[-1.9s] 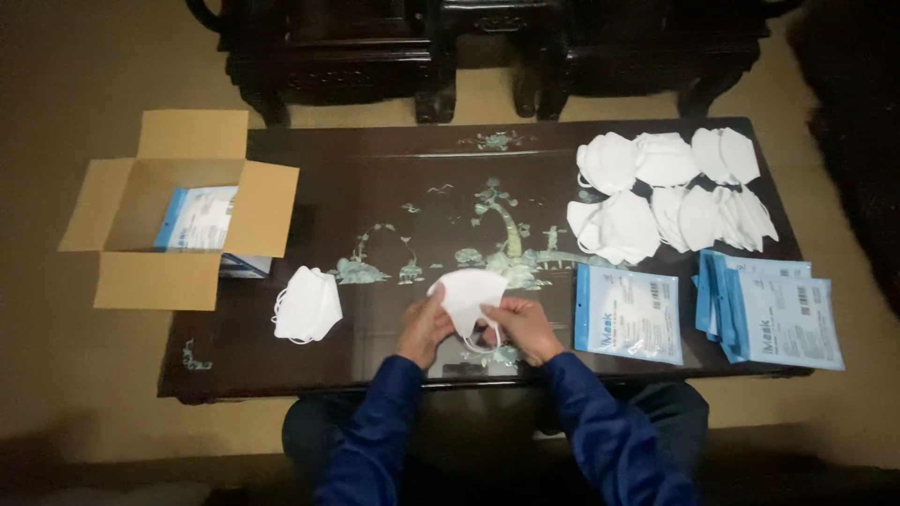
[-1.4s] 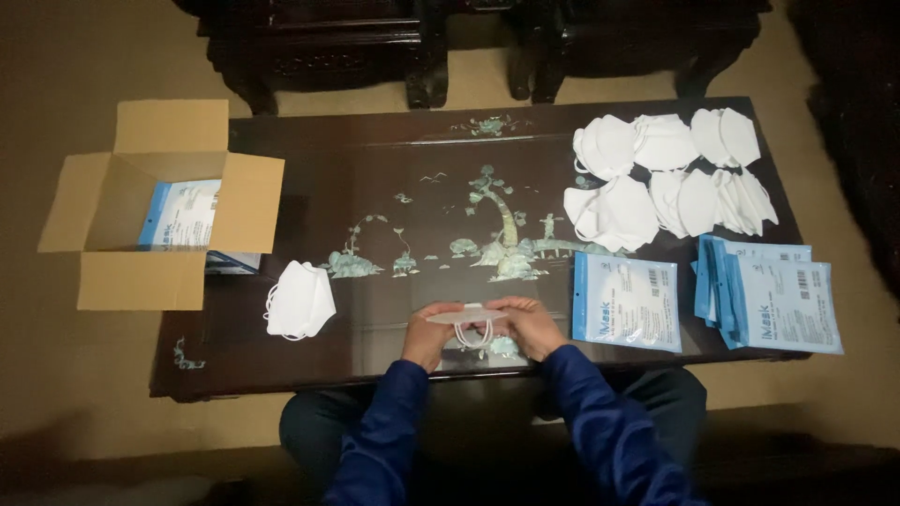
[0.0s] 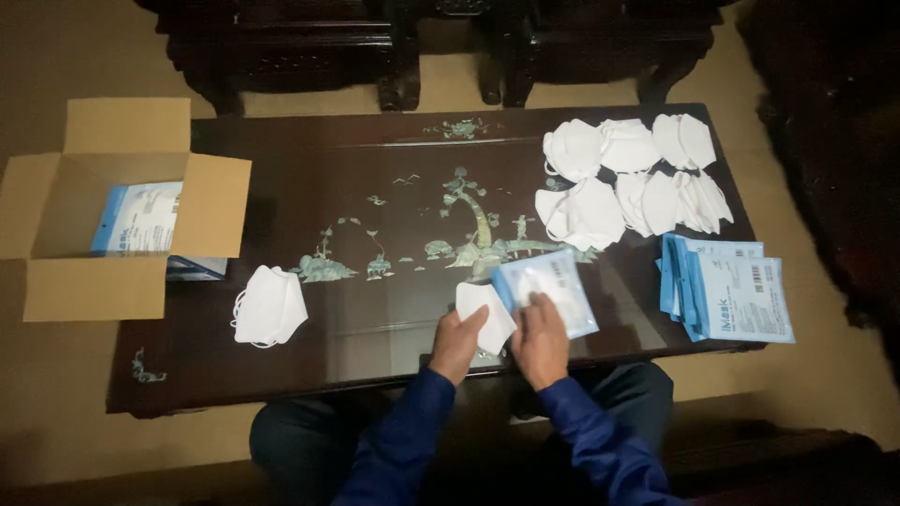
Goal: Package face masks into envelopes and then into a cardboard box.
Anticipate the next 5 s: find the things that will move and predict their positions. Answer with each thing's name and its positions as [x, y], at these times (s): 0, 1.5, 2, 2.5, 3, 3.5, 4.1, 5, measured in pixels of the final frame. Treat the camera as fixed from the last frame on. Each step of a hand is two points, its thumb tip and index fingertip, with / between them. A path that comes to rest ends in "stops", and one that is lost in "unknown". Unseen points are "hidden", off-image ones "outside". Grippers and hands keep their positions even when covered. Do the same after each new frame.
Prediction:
blue and clear mask envelope: [546, 295] [489, 309] [486, 309] [533, 309] [597, 302] stops
white folded face mask: [270, 306] [270, 306] [270, 306] [270, 306] [270, 306] [270, 306] [271, 302] [431, 298]
left hand: [491, 308]/[489, 313] [469, 306]/[464, 309] [471, 311]/[459, 306] [407, 297]/[392, 278] [392, 307]/[373, 288] [375, 299]/[363, 284] [277, 315]/[236, 307] [423, 298]/[417, 298]
right hand: [517, 315]/[524, 312] [512, 306]/[518, 302] [530, 301]/[550, 279] [509, 313]/[517, 287] [522, 306]/[527, 279] [476, 310]/[483, 281] [474, 307]/[482, 280] [444, 315]/[445, 305]

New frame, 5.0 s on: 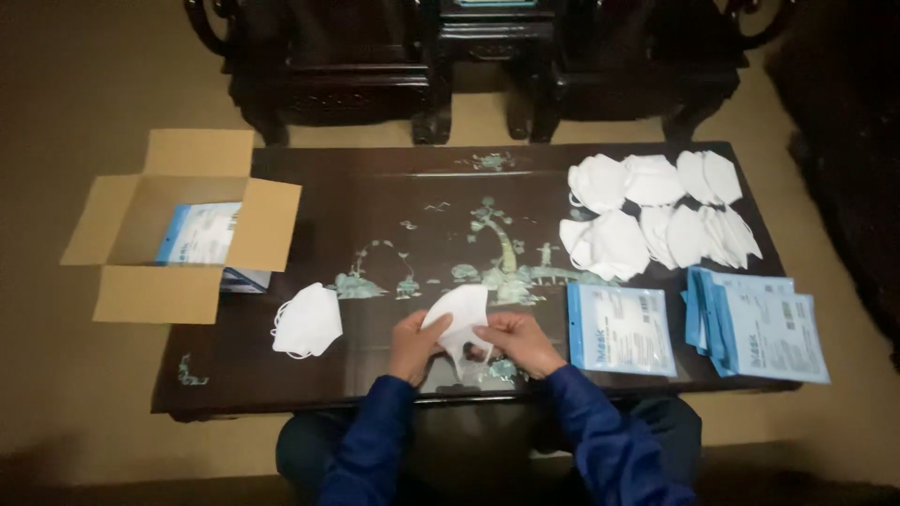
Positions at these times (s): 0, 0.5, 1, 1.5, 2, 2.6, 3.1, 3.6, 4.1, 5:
blue and clear mask envelope: [620, 329] [620, 329] [620, 329] [628, 329] [566, 316] [542, 324] [508, 338] [509, 336] [527, 332] [613, 323]
white folded face mask: [458, 318] [472, 321] [465, 336] [469, 340] [511, 347] [503, 341] hidden hidden hidden hidden
left hand: [451, 317]/[445, 318] [471, 331]/[466, 323] [417, 307]/[451, 308] [473, 324]/[470, 326] [516, 332]/[514, 336] [511, 323]/[503, 333] [506, 333]/[494, 334] [483, 336]/[474, 332] [463, 325]/[449, 304] [342, 320]/[291, 314]
right hand: [472, 334]/[472, 324] [481, 334]/[479, 328] [477, 329]/[484, 329] [574, 331]/[604, 320] [542, 351]/[543, 342] [520, 344]/[526, 339] [550, 332]/[573, 320] [537, 337]/[549, 322] [505, 341]/[513, 315] [483, 344]/[488, 316]

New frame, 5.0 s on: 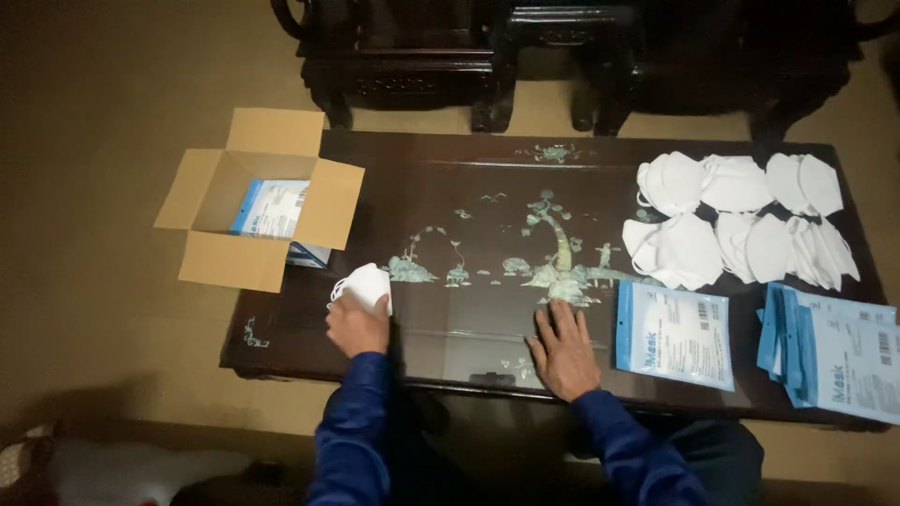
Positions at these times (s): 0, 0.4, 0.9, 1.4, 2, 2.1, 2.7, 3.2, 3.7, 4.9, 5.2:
blue and clear mask envelope: [674, 335] [674, 335] [674, 335] [674, 335] [674, 335] [674, 335] [674, 334] [630, 329] [607, 332] [560, 335] [557, 336]
white folded face mask: [366, 287] [428, 307] [523, 308] [521, 308] [511, 333] [511, 331] [515, 332] [543, 330] [557, 340] hidden hidden
left hand: [392, 302]/[346, 291] [427, 310]/[415, 301] [518, 308]/[510, 307] [514, 328]/[509, 318] [487, 309]/[503, 305] [498, 315]/[506, 313] [515, 320]/[511, 317] [543, 318]/[540, 319] [560, 330]/[554, 334] [540, 328]/[536, 329] [543, 332]/[534, 323]
right hand: [529, 340]/[536, 313] [538, 323]/[552, 295] [529, 318]/[528, 321] [528, 330]/[527, 325] [527, 328]/[531, 329] [526, 328]/[529, 329] [622, 339]/[663, 326] [597, 342]/[606, 339] [584, 345]/[592, 344] [582, 345]/[591, 334] [577, 346]/[591, 333]

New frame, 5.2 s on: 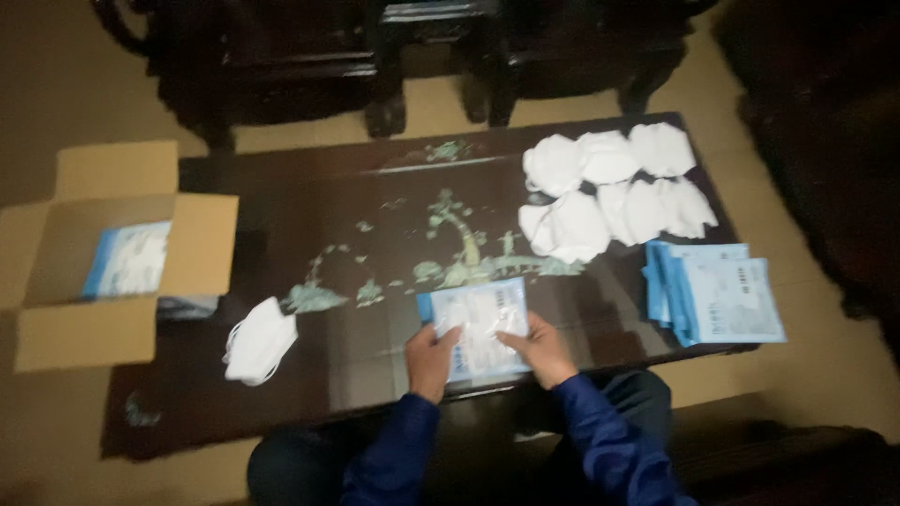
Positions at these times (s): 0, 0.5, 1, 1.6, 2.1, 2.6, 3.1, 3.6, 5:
blue and clear mask envelope: [475, 330] [498, 309] [581, 309] [567, 300] [567, 300] [567, 300] [567, 300] [567, 300] [520, 304]
white folded face mask: [260, 340] [260, 340] [260, 340] [260, 340] [268, 328] [397, 315] [433, 295] [429, 333] [478, 331]
right hand: [495, 336]/[506, 320] [481, 316]/[495, 302] [531, 316]/[548, 291] [451, 330]/[458, 300] [456, 326]/[459, 299] [429, 313]/[429, 296] [440, 314]/[443, 309] [441, 323]/[447, 319] [503, 325]/[509, 316]

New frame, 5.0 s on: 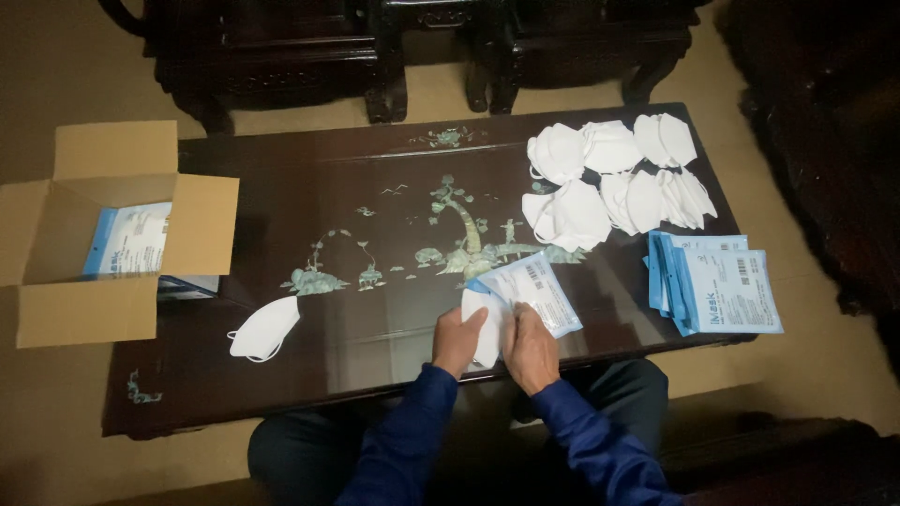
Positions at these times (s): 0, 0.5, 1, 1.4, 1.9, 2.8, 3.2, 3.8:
blue and clear mask envelope: [527, 298] [514, 307] [494, 317] [488, 317] [480, 316] [580, 294] stops
left hand: [487, 311]/[482, 315] [478, 317]/[483, 318] [488, 316]/[477, 308] [472, 315]/[466, 315] [470, 311]/[450, 303] [391, 315]/[368, 296] [331, 311]/[321, 297] [269, 336]/[250, 329]
right hand: [510, 318]/[516, 309] [489, 332]/[496, 330] [518, 309]/[535, 295] [512, 317]/[518, 305] [504, 308]/[524, 287] [473, 311]/[479, 282] [454, 318]/[463, 289] [457, 316]/[464, 289]

